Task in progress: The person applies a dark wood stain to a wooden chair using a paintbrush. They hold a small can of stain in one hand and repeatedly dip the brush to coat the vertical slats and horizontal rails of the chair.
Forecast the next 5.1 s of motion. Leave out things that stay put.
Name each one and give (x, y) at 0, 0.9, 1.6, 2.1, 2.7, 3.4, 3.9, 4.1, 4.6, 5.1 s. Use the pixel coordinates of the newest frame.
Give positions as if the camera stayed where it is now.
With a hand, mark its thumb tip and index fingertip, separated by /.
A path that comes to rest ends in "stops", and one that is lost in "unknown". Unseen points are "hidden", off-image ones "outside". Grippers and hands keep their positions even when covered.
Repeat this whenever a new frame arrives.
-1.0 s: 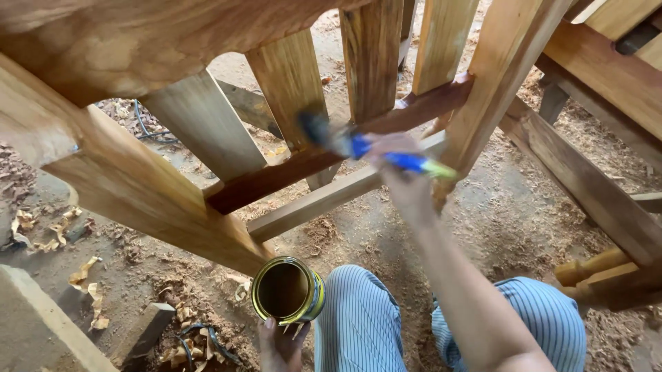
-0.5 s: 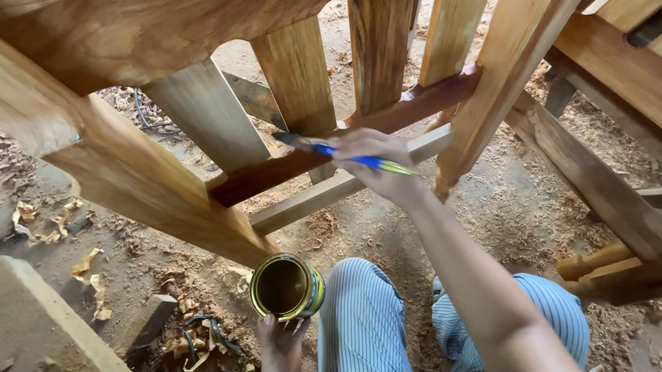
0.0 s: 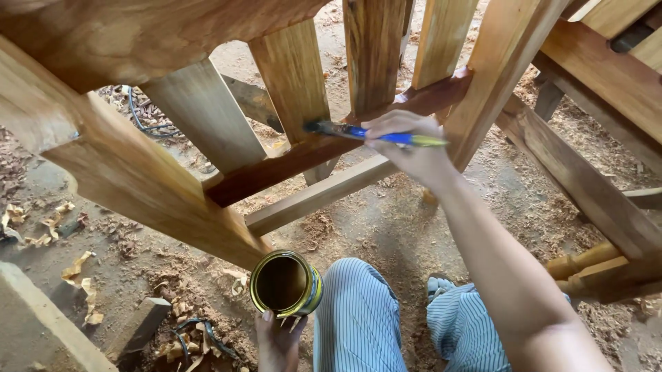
blue-handled paintbrush: (372, 134) (406, 62) (409, 97) (431, 104) (363, 194) (381, 206) (439, 93) (435, 60) (415, 46) (404, 58)
small yellow can of wood stain: (286, 284) (296, 273) (316, 249) (316, 230) (329, 220) (327, 221) (311, 221) (306, 226) (299, 234) (299, 237)
left hand: (268, 310)/(269, 292) (281, 297)/(280, 277) (303, 267)/(301, 258) (307, 255)/(289, 242) (337, 242)/(290, 236) (337, 241)/(289, 237) (311, 247)/(279, 242) (308, 252)/(274, 249) (304, 259)/(268, 256) (303, 261)/(268, 258)
right hand: (373, 140)/(372, 133) (400, 69)/(405, 59) (400, 103)/(403, 92) (421, 114)/(420, 104) (359, 203)/(353, 195) (389, 206)/(388, 207) (432, 99)/(435, 87) (442, 68)/(449, 54) (428, 57)/(436, 45) (412, 66)/(418, 54)

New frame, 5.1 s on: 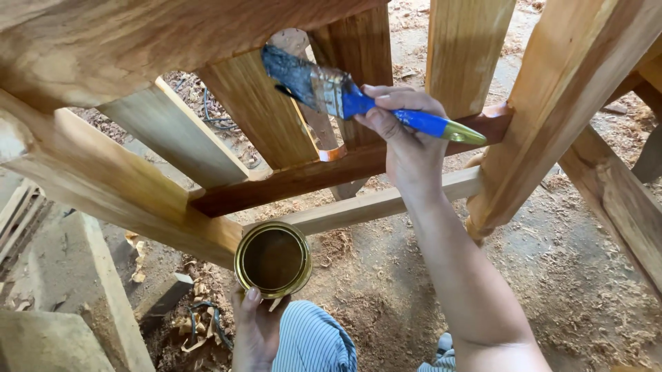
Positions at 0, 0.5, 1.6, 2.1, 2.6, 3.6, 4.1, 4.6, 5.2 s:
blue-handled paintbrush: (367, 104) (377, 137) (380, 137) (345, 182) (350, 185) (197, 298) (181, 296) (167, 333) (150, 236)
small yellow can of wood stain: (273, 260) (288, 260) (295, 256) (255, 279) (248, 281) (228, 284) (222, 287) (220, 288) (203, 285)
left hand: (259, 289)/(244, 272) (272, 289)/(263, 268) (275, 282)/(276, 264) (234, 305)/(231, 291) (228, 309)/(227, 294) (225, 311)/(207, 297) (223, 314)/(202, 301) (221, 320)/(201, 302) (185, 317)/(185, 304)
right hand: (378, 114)/(385, 101) (373, 141)/(377, 129) (379, 145)/(385, 134) (346, 185)/(348, 177) (340, 184)/(344, 178) (195, 309)/(195, 297) (179, 311)/(188, 297) (182, 335)/(182, 330) (154, 248)/(144, 249)

